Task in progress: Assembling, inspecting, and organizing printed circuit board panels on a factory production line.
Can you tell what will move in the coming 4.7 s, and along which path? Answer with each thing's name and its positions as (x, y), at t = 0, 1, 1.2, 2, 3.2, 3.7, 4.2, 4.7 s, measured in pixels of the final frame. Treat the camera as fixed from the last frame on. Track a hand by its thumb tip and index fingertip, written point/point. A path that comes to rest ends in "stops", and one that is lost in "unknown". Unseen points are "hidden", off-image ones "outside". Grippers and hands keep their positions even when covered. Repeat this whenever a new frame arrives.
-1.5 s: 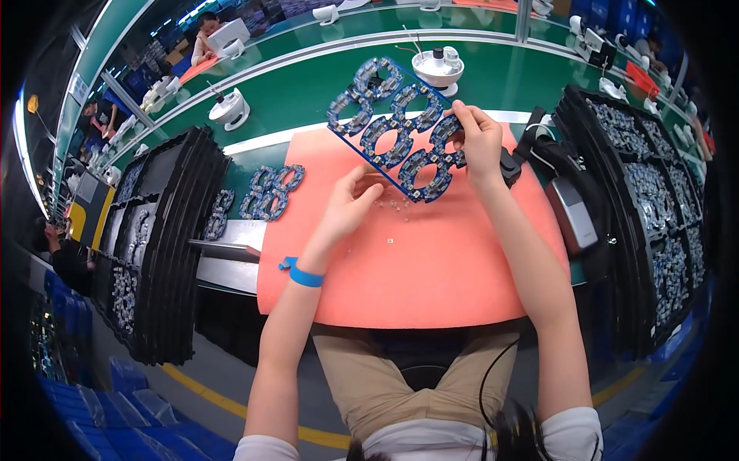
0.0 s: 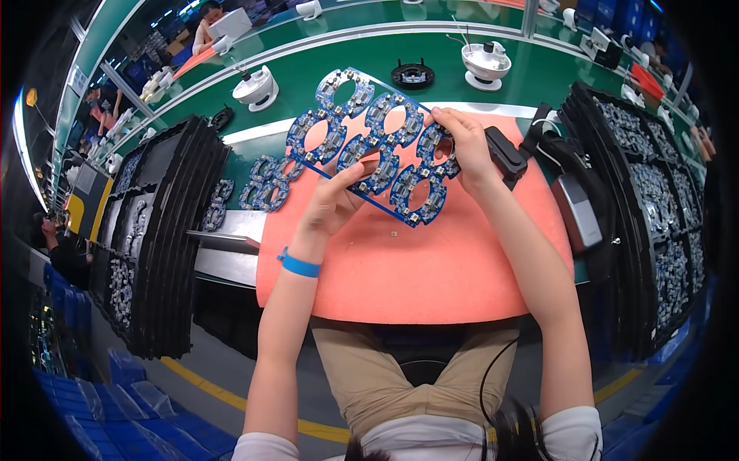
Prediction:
blue multi-ring circuit board panel: (372, 148) (392, 178) (390, 178) (388, 182) (384, 181) (378, 164) (371, 168) (343, 166)
left hand: (358, 162)/(370, 144) (364, 175)/(376, 164) (361, 176)/(374, 162) (361, 174)/(378, 167) (354, 167)/(377, 163) (335, 138)/(362, 152) (341, 142)/(363, 153) (317, 139)/(341, 146)
right hand: (437, 110)/(426, 125) (410, 129)/(402, 150) (408, 134)/(413, 161) (409, 136)/(416, 160) (407, 138)/(409, 160) (402, 134)/(403, 159) (401, 125)/(401, 150) (439, 104)/(424, 122)

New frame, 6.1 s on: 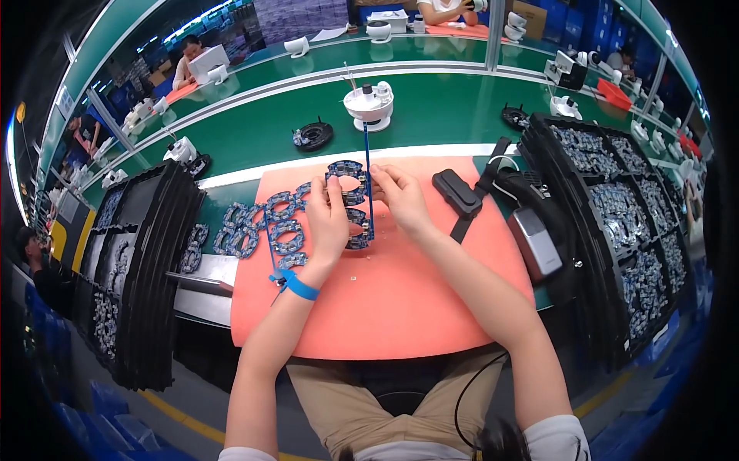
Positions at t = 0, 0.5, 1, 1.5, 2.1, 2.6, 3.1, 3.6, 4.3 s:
blue ring-shaped circuit board: (348, 183) (338, 187) (340, 186) (363, 203) (374, 182) (368, 185) (390, 180) (210, 257) (183, 263)
blue ring-shaped circuit board: (354, 228) (345, 234) (346, 232) (341, 246) (340, 213) (324, 198) (302, 197) hidden hidden
thin blue panel edge strip: (369, 184) (359, 174) (359, 183) (372, 231) (382, 205) (362, 208) (302, 241) (235, 277) (218, 282)
left hand: (332, 177)/(336, 193) (319, 180)/(330, 187) (320, 176)/(334, 193) (351, 197)/(353, 206) (344, 193)/(346, 187) (331, 185)/(331, 180) (303, 180)/(303, 177) (372, 202)/(364, 185) (367, 206)/(361, 189)
right hand: (376, 166)/(363, 174) (361, 179)/(355, 181) (363, 176)/(357, 178) (374, 180)/(378, 162) (400, 155)/(403, 153) (381, 167)/(385, 158) (387, 171)/(391, 168) (204, 251)/(197, 237) (183, 261)/(179, 241)

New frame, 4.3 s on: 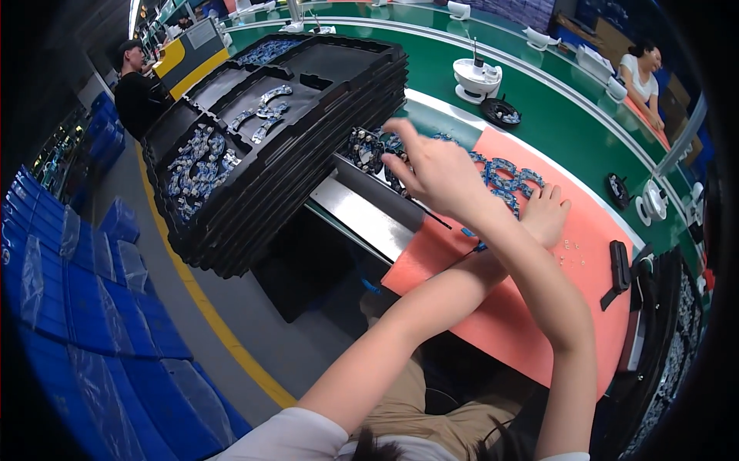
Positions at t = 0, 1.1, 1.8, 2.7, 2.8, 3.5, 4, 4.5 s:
blue ring-shaped circuit board: (387, 159) (527, 125) (508, 135) (516, 138) (519, 139) (510, 132) (506, 128) (509, 135)
blue ring-shaped circuit board: hidden (540, 170) (525, 174) (521, 174) (523, 176) (512, 165) stops
thin blue panel edge strip: (421, 207) hidden hidden (561, 231) (559, 229) (551, 232) (547, 237) (543, 236)
left hand: (555, 224)/(559, 207) (519, 132)/(543, 127) (514, 133)/(539, 139) (512, 139)/(532, 136) (514, 140)/(533, 137) (504, 133)/(526, 130) (504, 127)/(520, 125) (503, 134)/(522, 133)
right hand: (391, 158)/(397, 133) (536, 114)/(541, 129) (481, 197)/(483, 194) (593, 244)/(588, 239) (592, 245)/(588, 240) (582, 252)/(581, 244) (578, 255)/(575, 250) (574, 257)/(571, 251)

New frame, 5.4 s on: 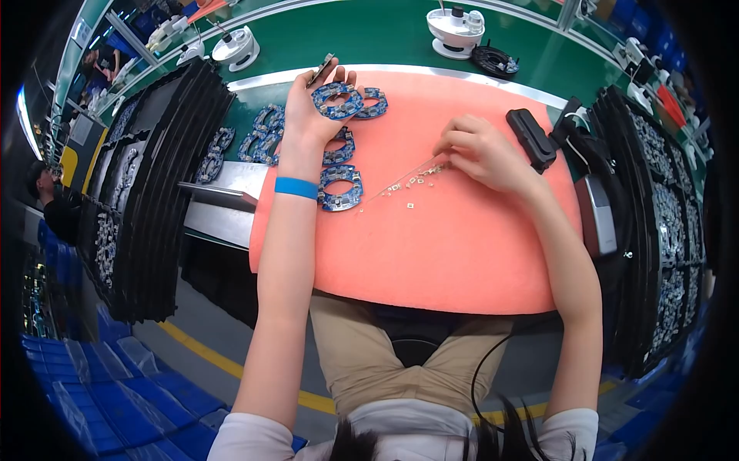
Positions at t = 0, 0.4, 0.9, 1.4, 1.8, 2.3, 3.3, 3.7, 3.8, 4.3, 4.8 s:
blue ring-shaped circuit board: (322, 69) (321, 69) (323, 71) (325, 71) (327, 71) (333, 73) stops
thin blue panel edge strip: (402, 180) (377, 192) (394, 200) (377, 196) (393, 197) (426, 155) (418, 167) (422, 167) (420, 173) (411, 190) (403, 213)
small circuit board scraps: (412, 181) (406, 184) (410, 186) (408, 188) (409, 189) (422, 181) (427, 184) (426, 189) (425, 190) (419, 206) (413, 221)
left hand: (316, 72)/(337, 60) (317, 72)/(337, 60) (316, 74)/(338, 62) (319, 73)/(341, 61) (322, 76)/(345, 64) (324, 75)/(349, 66) (328, 73)/(351, 64) stops
right hand: (452, 157)/(445, 153) (425, 168)/(422, 164) (438, 165)/(433, 163) (427, 169)/(422, 167) (442, 169)/(438, 165) (480, 163)/(476, 158) (478, 181)/(472, 177) (478, 181)/(472, 176) (476, 187)/(471, 181) (473, 203)/(467, 196) (466, 222)/(461, 213)

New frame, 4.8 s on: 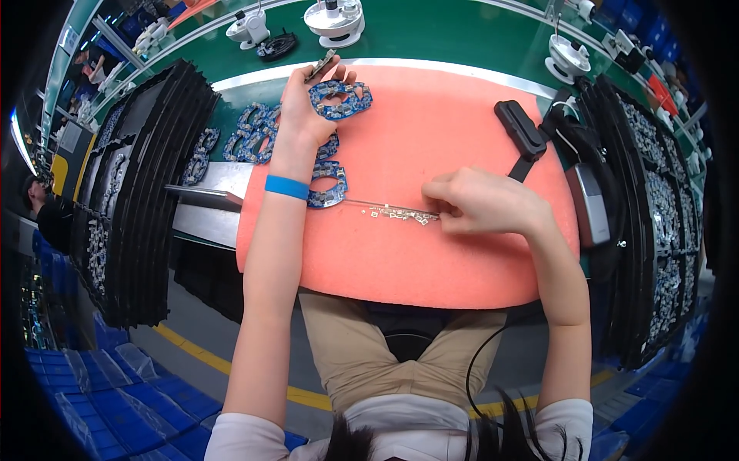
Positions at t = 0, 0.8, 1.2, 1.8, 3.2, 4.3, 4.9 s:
blue ring-shaped circuit board: (321, 65) (324, 64) (323, 64) (325, 62) (324, 64) (357, 73) (409, 110)
blue ring-shaped circuit board: (336, 99) (339, 99) (339, 98) (341, 96) (340, 97) (353, 107) (372, 136)
thin blue panel edge strip: (390, 207) (392, 216) (392, 233) (391, 236) (390, 295) hidden hidden
small circuit board scraps: (402, 216) (400, 226) (400, 240) (399, 241) (396, 300) hidden hidden
left hand: (314, 69)/(340, 58) (316, 67)/(342, 58) (315, 66)/(341, 57) (315, 64)/(343, 55) (319, 65)/(345, 55) (338, 53)/(364, 71) (393, 85)/(403, 118)
right hand: (456, 215)/(450, 206) (456, 222)/(450, 212) (457, 232)/(452, 223) (451, 247)/(448, 237) (452, 301)/(450, 295) (445, 291)/(445, 278) (436, 108)/(426, 122)

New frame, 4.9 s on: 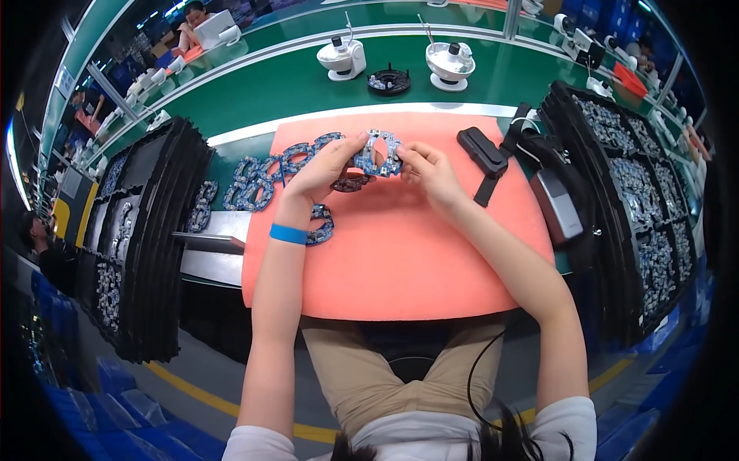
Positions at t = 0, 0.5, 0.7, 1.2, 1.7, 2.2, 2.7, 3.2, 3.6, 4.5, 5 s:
blue ring-shaped circuit board: (379, 153) (399, 158) (410, 157) (405, 144) (415, 130) (244, 155) (135, 183) (129, 206) (127, 224) hidden hidden
blue ring-shaped circuit board: (350, 180) (362, 180) (377, 179) (357, 180) (345, 176) hidden hidden hidden hidden (351, 149) (365, 141)
left hand: (363, 134)/(375, 161) (385, 152)/(389, 159) (387, 145)/(393, 148) (367, 143)/(375, 148) (365, 157)/(368, 146) (397, 155)/(401, 148) (392, 154)/(388, 137) (403, 156)/(399, 141) (407, 155)/(402, 142) (326, 116)/(346, 121) (375, 154)/(352, 114)
right hand: (402, 148)/(396, 161) (418, 136)/(400, 150) (423, 134)/(409, 150) (395, 151)/(407, 144) (419, 135)/(428, 128) (243, 159)/(252, 143) (135, 189)/(143, 178) (127, 196)/(121, 183) (137, 216)/(134, 219) (374, 135)/(366, 143) (373, 133)/(369, 138)

